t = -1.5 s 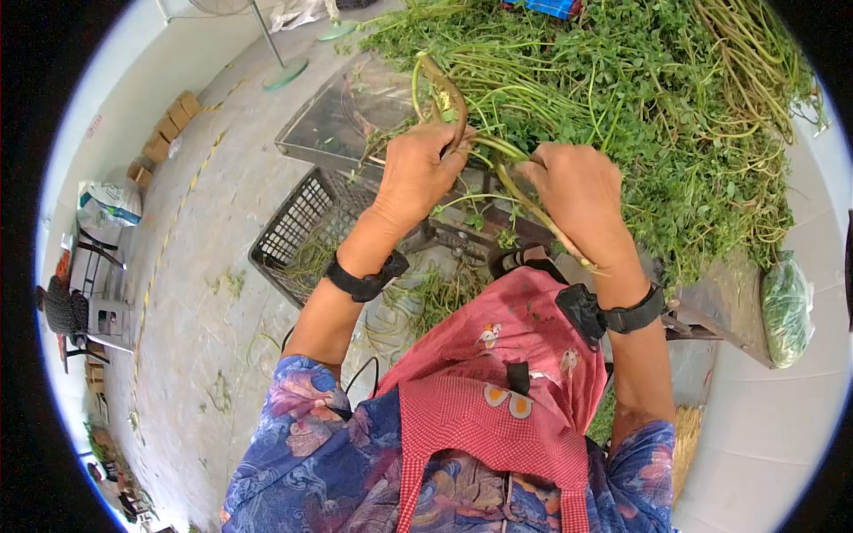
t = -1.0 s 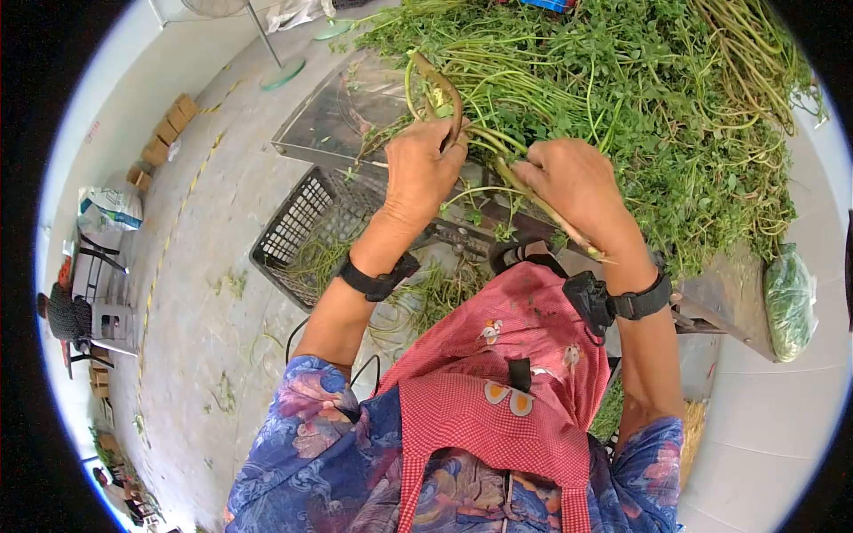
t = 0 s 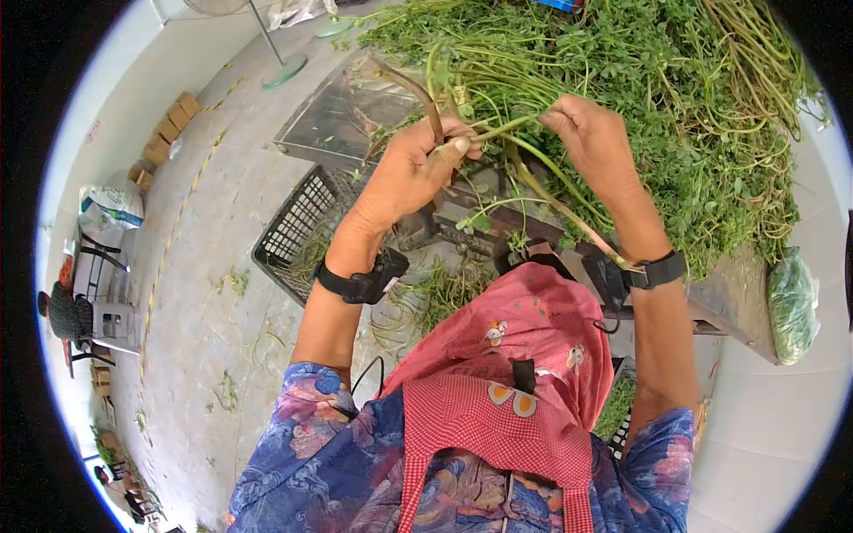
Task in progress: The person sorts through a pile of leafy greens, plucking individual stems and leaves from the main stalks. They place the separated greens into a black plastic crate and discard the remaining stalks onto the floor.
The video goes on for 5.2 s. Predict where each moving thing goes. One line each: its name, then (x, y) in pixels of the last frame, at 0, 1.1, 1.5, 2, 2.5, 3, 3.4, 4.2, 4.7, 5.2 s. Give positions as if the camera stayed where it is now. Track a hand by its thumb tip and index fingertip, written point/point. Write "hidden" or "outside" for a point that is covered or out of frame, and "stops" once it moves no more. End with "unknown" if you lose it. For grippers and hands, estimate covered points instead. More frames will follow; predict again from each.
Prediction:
branched leafy green stem: (517, 124) (611, 180) (616, 256) (600, 246) (623, 259) (615, 267) (609, 277) (626, 281) (669, 282) (629, 265)
curved brown root stalk: (426, 101) (447, 121) stops
left hand: (463, 140)/(467, 140) (440, 129)/(433, 99) (558, 315)/(562, 328) (587, 310)/(590, 317) (583, 328)/(583, 340) (581, 332)/(576, 347) (586, 288)/(593, 313) (597, 350)/(599, 365) (582, 358)/(582, 370) (579, 327)/(579, 343)
right hand: (544, 117)/(561, 121) (630, 199)/(633, 192) (619, 282)/(626, 262) (590, 306)/(587, 287) (660, 286)/(651, 294) (653, 297)/(638, 279) (629, 291)/(615, 312) (669, 295)/(648, 319) (664, 306)/(653, 303) (663, 295)/(655, 306)

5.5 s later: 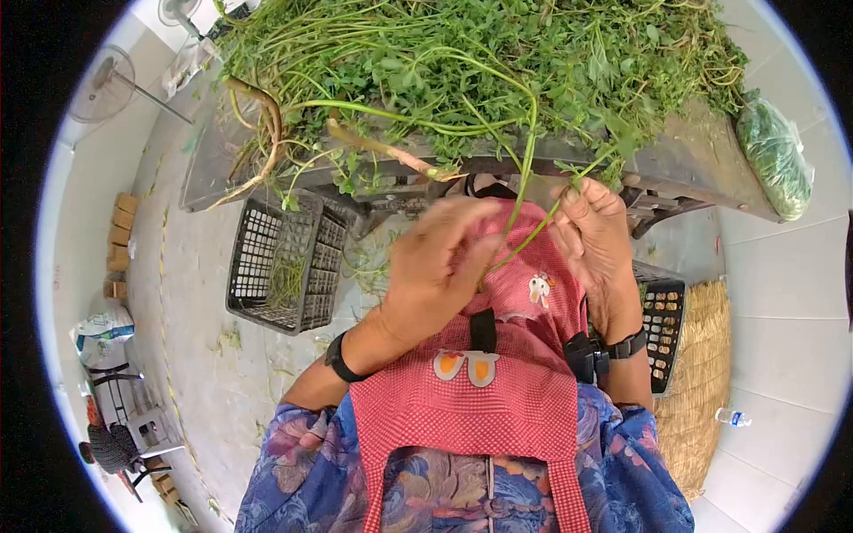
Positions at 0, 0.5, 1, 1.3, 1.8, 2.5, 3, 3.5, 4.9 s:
branched leafy green stem: (528, 167) (510, 162) (511, 163) (504, 161) (512, 157) (499, 161) (498, 160) (501, 167) (509, 181)
left hand: (492, 233)/(480, 186) (518, 226)/(524, 224) (522, 225)/(530, 234) (519, 218)/(523, 227) (521, 224)/(517, 184) (526, 243)/(531, 231) (522, 242)/(520, 233) (545, 273)/(544, 258) (500, 235)/(505, 219)
right hand: (568, 188)/(563, 205) (599, 172)/(584, 172) (557, 199)/(547, 193) (623, 178)/(614, 188) (540, 207)/(525, 213) (654, 201)/(654, 158) (609, 233)/(611, 225) (700, 168)/(692, 158) (557, 203)/(540, 206)

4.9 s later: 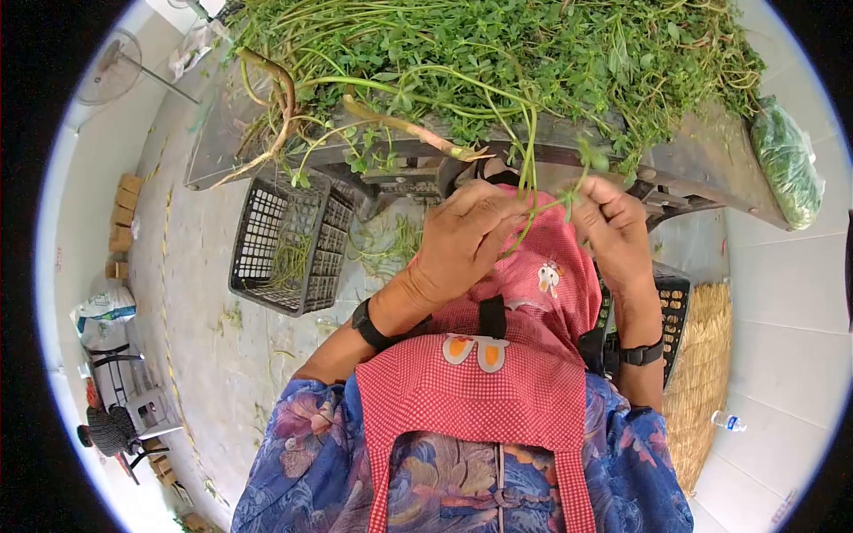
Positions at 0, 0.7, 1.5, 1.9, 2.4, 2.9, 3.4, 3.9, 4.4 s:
branched leafy green stem: (529, 167) (526, 174) (524, 167) (519, 173) (516, 171) (513, 161) (515, 159) (515, 150) (508, 147)
left hand: (517, 221)/(523, 205) (512, 223)/(514, 211) (530, 226)/(531, 211) (521, 210)/(519, 217) (514, 207)/(512, 219) (508, 205)/(510, 219) (512, 215)/(508, 221) (504, 207)/(508, 196) (509, 150)/(515, 152)
right hand: (577, 192)/(558, 194) (596, 189)/(574, 183) (560, 185)/(546, 186) (554, 201)/(534, 202) (545, 220)/(545, 207) (605, 181)/(592, 175) (576, 196)/(578, 191) (588, 131)/(568, 121) (516, 124)/(513, 124)

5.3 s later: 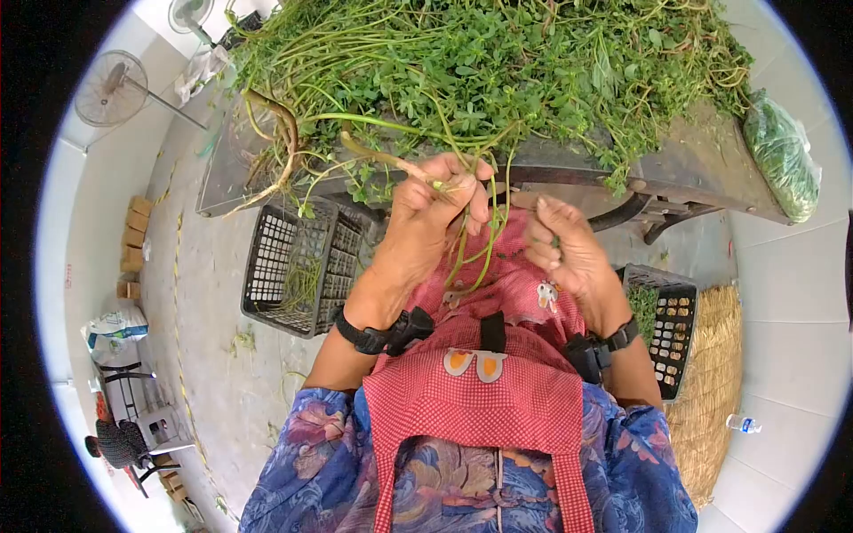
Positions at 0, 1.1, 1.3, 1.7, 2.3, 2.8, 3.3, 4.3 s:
branched leafy green stem: (490, 193) (492, 142) (503, 119) (442, 72) (462, 79) (488, 69) (532, 61) (485, 59)
left hand: (471, 175)/(490, 171) (469, 129)/(481, 150) (484, 119)/(501, 144) (442, 83)/(462, 97) (455, 94)/(470, 109) (493, 78)/(515, 88) (544, 79)/(557, 88) (526, 54)/(526, 58)
right hand: (542, 202)/(521, 205) (505, 180)/(502, 158) (528, 150)/(517, 130) (585, 75)/(584, 70) (565, 70)/(565, 70) (661, 26)/(647, 40) (595, 11)/(565, 26) (559, 45)/(560, 43)

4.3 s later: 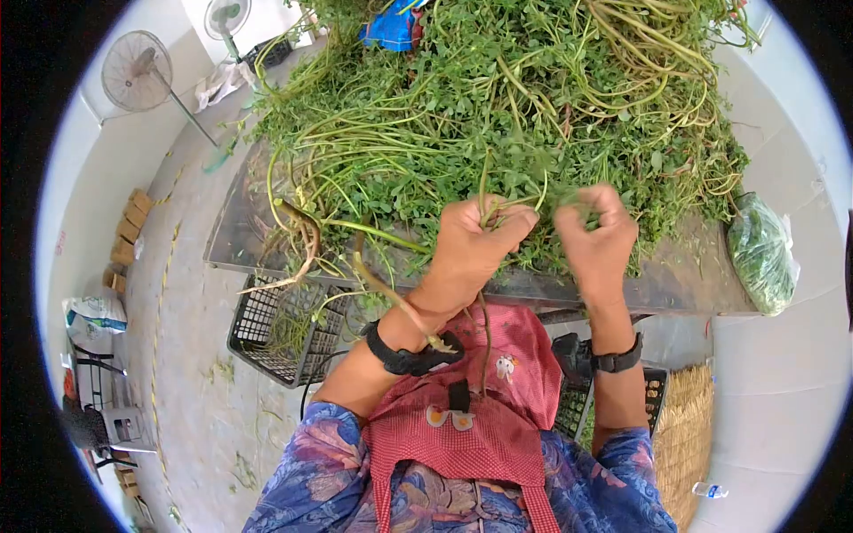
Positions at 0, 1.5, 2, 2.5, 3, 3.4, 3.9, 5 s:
left hand: (532, 216)/(532, 214) (525, 217)/(519, 221) (495, 201)/(514, 214) (480, 189)/(520, 186) (492, 190)/(526, 189) (511, 204)/(524, 208) (511, 207)/(522, 214) (500, 205)/(521, 210)
right hand: (564, 203)/(565, 203) (681, 209)/(685, 205) (692, 318)/(700, 305) (528, 203)/(531, 190) (527, 221)/(533, 209) (648, 185)/(644, 167) (565, 207)/(558, 189) (570, 218)/(566, 206)

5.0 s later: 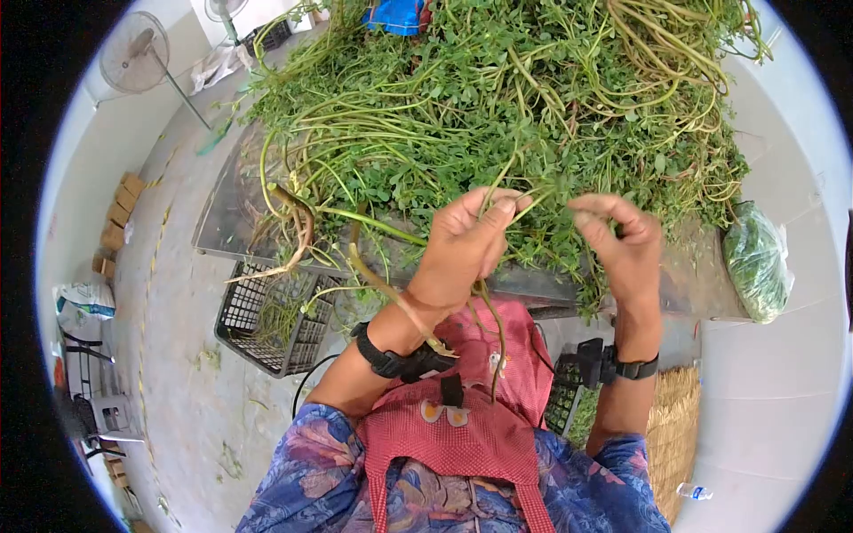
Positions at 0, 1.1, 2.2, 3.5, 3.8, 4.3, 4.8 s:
branched leafy green stem: (496, 207) (496, 223) (501, 220) (530, 223) (538, 221) (537, 223) (517, 211)
left hand: (508, 199)/(528, 206) (525, 228)/(528, 216) (528, 221)/(531, 222) (530, 223)/(531, 241) (535, 227)/(534, 240) (535, 232)/(535, 245) (510, 202)/(526, 224)
right hand: (578, 217)/(574, 204) (557, 235)/(551, 231) (560, 231)/(555, 220) (654, 176)/(649, 192) (571, 216)/(574, 189) (612, 188)/(613, 186) (686, 366)/(701, 354)

